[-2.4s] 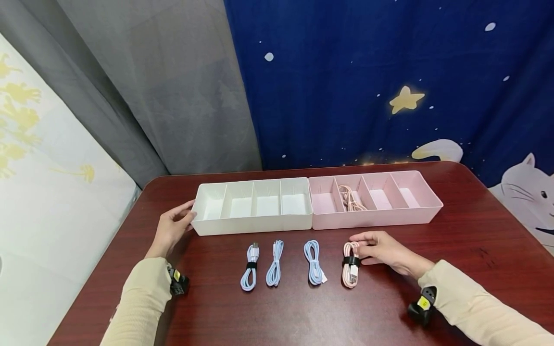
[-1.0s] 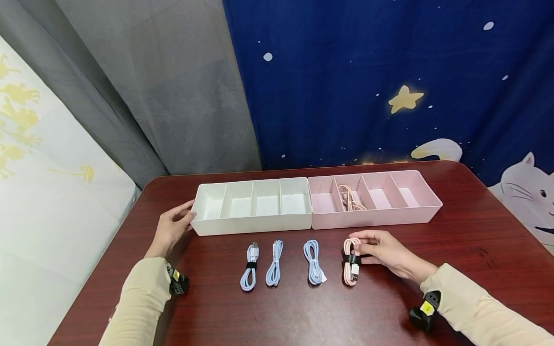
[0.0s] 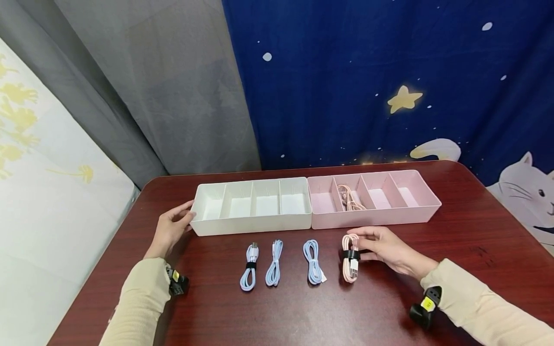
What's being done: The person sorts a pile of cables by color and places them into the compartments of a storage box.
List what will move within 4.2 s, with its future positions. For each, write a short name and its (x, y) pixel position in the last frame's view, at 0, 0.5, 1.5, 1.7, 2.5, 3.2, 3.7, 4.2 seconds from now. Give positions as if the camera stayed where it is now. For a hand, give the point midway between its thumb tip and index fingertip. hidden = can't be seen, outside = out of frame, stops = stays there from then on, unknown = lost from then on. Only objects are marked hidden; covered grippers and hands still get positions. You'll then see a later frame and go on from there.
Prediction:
pink coiled cable with black strap: (351, 258) (351, 253) (345, 224) (342, 218) (334, 198) (328, 195) stops
right hand: (346, 240) (346, 235) (342, 205) (339, 200) (331, 181) (323, 178) stops

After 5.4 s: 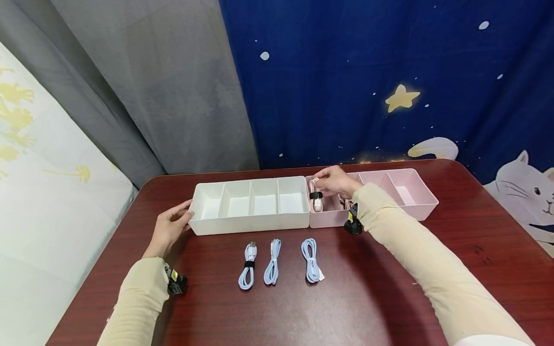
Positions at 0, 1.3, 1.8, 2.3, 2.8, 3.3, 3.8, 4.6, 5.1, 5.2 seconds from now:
right hand: (310, 183) (307, 187) (306, 187) (308, 188) (308, 187) (311, 190) (318, 194) (317, 213) (314, 228) (313, 231)

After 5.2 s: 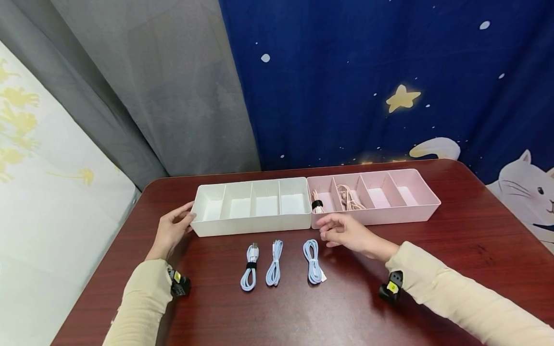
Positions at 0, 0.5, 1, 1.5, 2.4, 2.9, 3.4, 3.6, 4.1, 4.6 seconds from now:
right hand: (315, 231) (313, 242) (311, 247) stops

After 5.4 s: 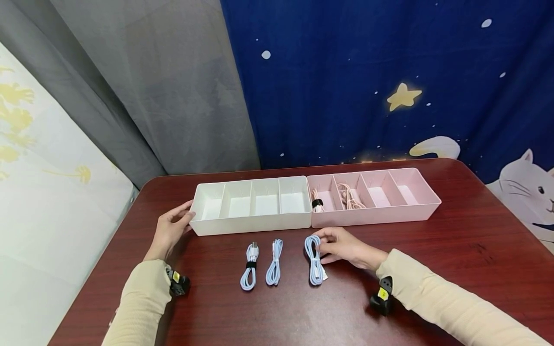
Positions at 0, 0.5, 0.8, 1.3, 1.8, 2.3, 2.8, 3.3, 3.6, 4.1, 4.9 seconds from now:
light blue coiled cable with white tag: (315, 260) (315, 260) (315, 259) (316, 257) (316, 254) (316, 252) (312, 233) (309, 221) (307, 214) (304, 204) (298, 195)
right hand: (309, 246) (309, 245) (310, 245) (311, 242) (311, 241) (310, 238) (305, 219) (305, 207) (303, 200) (301, 190) (295, 182)

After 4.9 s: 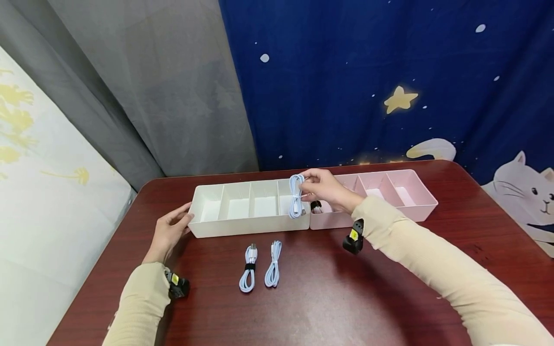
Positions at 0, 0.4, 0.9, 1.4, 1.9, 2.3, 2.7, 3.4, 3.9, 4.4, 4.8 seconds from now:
light blue coiled cable with white tag: (297, 196) (294, 194) (294, 190) (293, 190) (292, 194) (291, 195) (290, 196) (286, 197) stops
right hand: (294, 184) (292, 182) (291, 178) (291, 178) (289, 182) (288, 184) (286, 185) (282, 187) (282, 186) (280, 189) (280, 191)

